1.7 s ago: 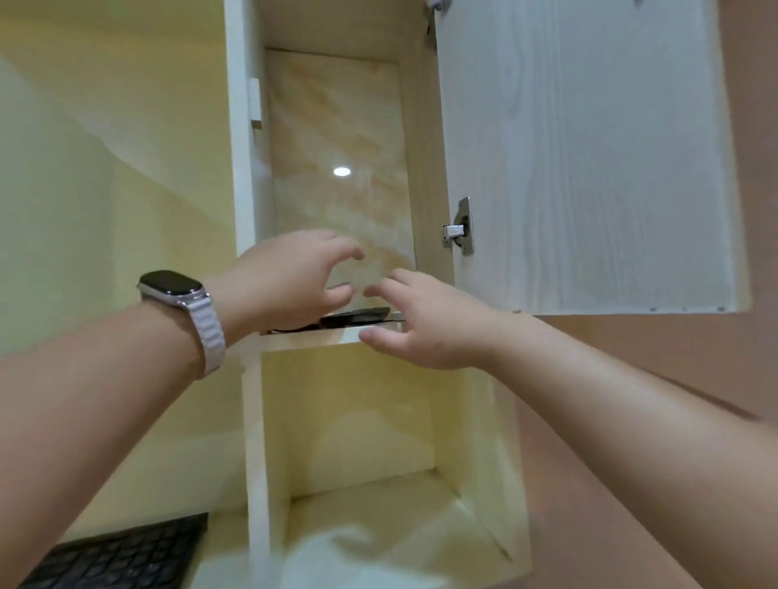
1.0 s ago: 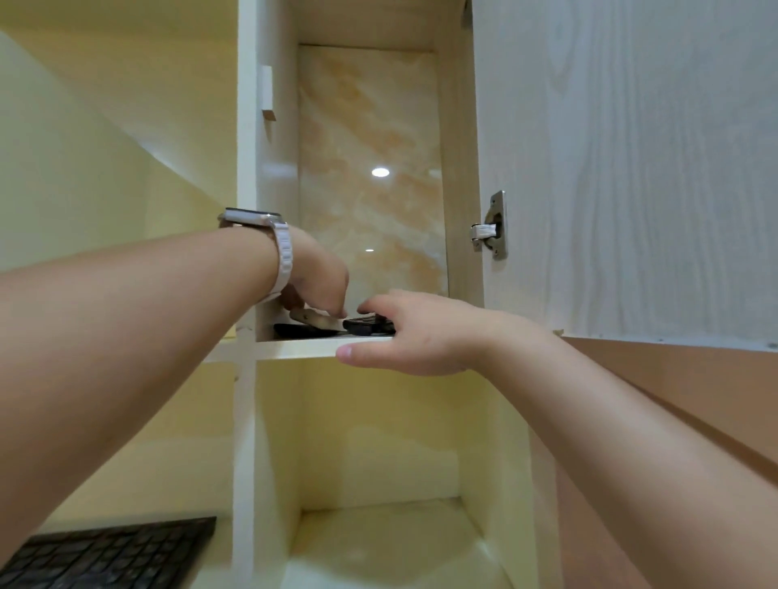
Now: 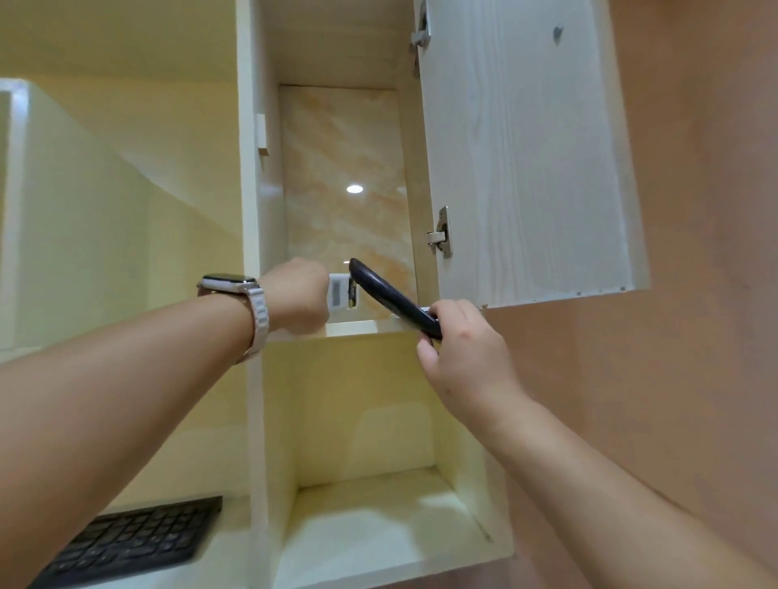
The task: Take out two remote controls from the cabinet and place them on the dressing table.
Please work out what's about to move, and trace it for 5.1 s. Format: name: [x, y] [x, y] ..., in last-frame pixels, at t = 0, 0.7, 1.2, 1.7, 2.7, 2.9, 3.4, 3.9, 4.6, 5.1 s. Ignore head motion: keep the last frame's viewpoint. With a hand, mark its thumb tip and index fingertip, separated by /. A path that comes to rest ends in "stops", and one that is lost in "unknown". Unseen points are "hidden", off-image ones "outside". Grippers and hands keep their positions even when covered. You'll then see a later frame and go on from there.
white remote control: [326, 293] [321, 380] outside outside hidden hidden hidden hidden hidden hidden
black remote with open battery bay: [401, 304] [459, 386] outside hidden hidden hidden hidden hidden hidden hidden
left hand: [307, 299]/[309, 304] [357, 413]/[317, 377] outside unknown
right hand: [425, 330]/[429, 316] [466, 443]/[463, 446] outside unknown

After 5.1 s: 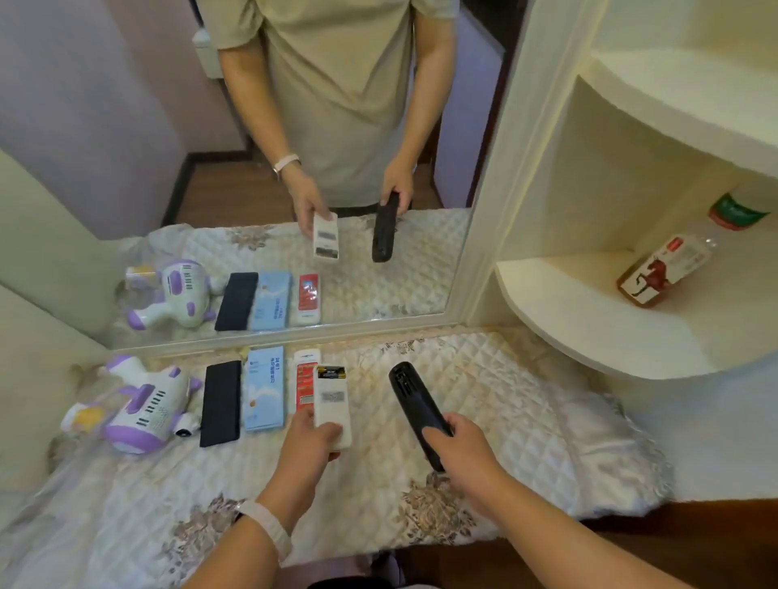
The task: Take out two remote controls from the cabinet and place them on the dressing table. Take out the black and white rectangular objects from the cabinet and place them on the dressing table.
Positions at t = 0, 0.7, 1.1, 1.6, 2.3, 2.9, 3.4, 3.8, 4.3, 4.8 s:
white remote control: [332, 407] [352, 378] [347, 377] [349, 378] [349, 378] hidden hidden hidden hidden hidden
black remote with open battery bay: [423, 414] [382, 374] [380, 374] [380, 374] [380, 374] hidden hidden hidden hidden hidden
left hand: [336, 428]/[330, 405] [350, 391]/[346, 372] [352, 397]/[331, 376] [338, 422]/[319, 405] outside unknown
right hand: [426, 429]/[423, 427] [380, 389]/[382, 387] [391, 391]/[395, 381] [367, 401]/[359, 388] outside unknown

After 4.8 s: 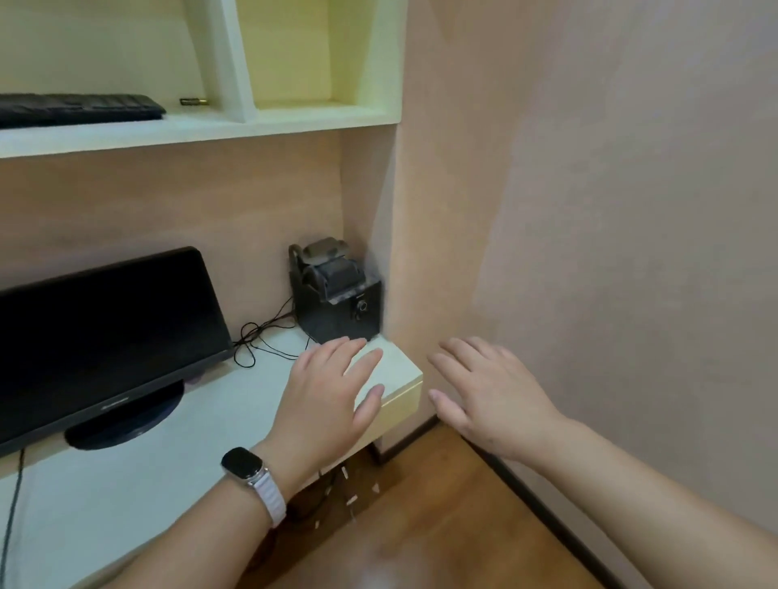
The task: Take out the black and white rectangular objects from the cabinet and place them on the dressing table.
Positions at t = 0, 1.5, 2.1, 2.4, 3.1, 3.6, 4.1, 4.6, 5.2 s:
slim black rectangular device: hidden outside outside outside outside outside outside [361, 26] [480, 189]
white rectangular power bank: hidden outside hidden hidden outside outside outside [422, 84] [533, 249]
left hand: [376, 389]/[372, 359] outside outside outside outside outside outside [367, 60]/[366, 58] [478, 207]/[477, 204]
right hand: [434, 392]/[440, 365] outside outside outside outside outside outside [421, 88]/[429, 71] [526, 243]/[544, 234]

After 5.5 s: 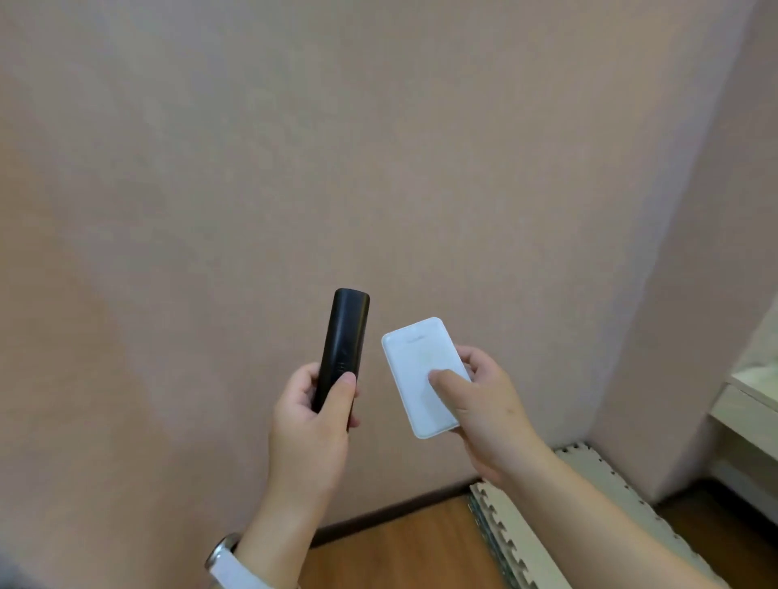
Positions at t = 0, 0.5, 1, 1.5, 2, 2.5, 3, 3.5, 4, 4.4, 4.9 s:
slim black rectangular device: [342, 357] outside outside outside outside outside outside outside outside outside outside
white rectangular power bank: [427, 378] outside outside outside outside outside outside outside outside outside outside
left hand: [347, 377]/[351, 379] outside outside outside outside outside outside outside outside outside outside
right hand: [431, 379]/[431, 356] outside outside outside outside unknown

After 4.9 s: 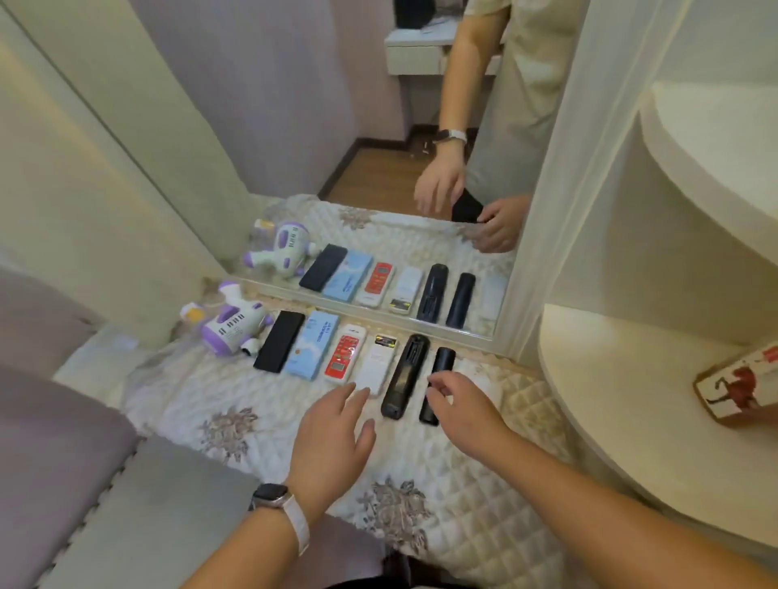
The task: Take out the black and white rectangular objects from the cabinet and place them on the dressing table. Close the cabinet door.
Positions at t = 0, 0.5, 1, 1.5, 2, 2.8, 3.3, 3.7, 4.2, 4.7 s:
left hand: [369, 423]/[363, 398] [193, 543]/[186, 508] outside unknown
right hand: [428, 385]/[426, 377] [255, 487]/[258, 447] outside outside unknown

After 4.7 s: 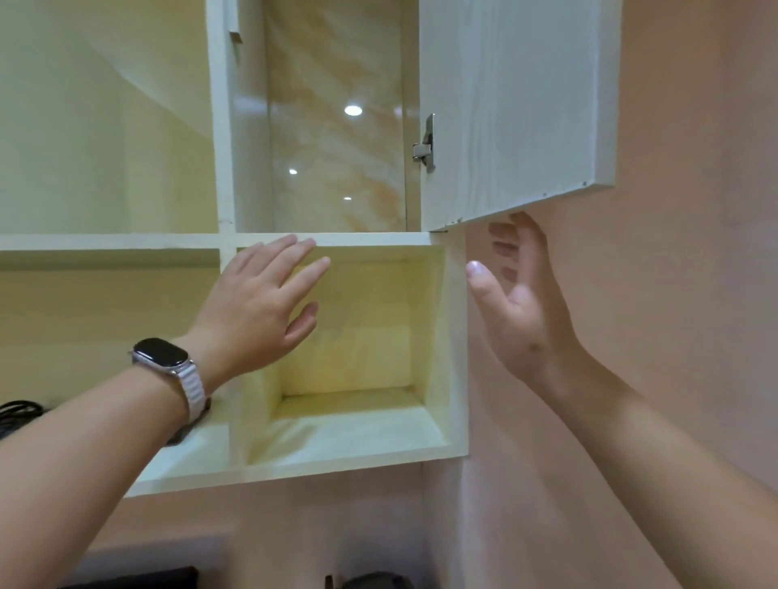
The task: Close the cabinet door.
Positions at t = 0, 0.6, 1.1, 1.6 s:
white cabinet door: [517, 97] [401, 84] [326, 116] [328, 129]
left hand: [312, 305]/[315, 262] [293, 312]/[308, 273] [289, 308]/[302, 277] [286, 310]/[300, 278]
right hand: [472, 264]/[496, 209] [379, 267]/[423, 199] [355, 272]/[376, 202] [362, 284]/[347, 214]

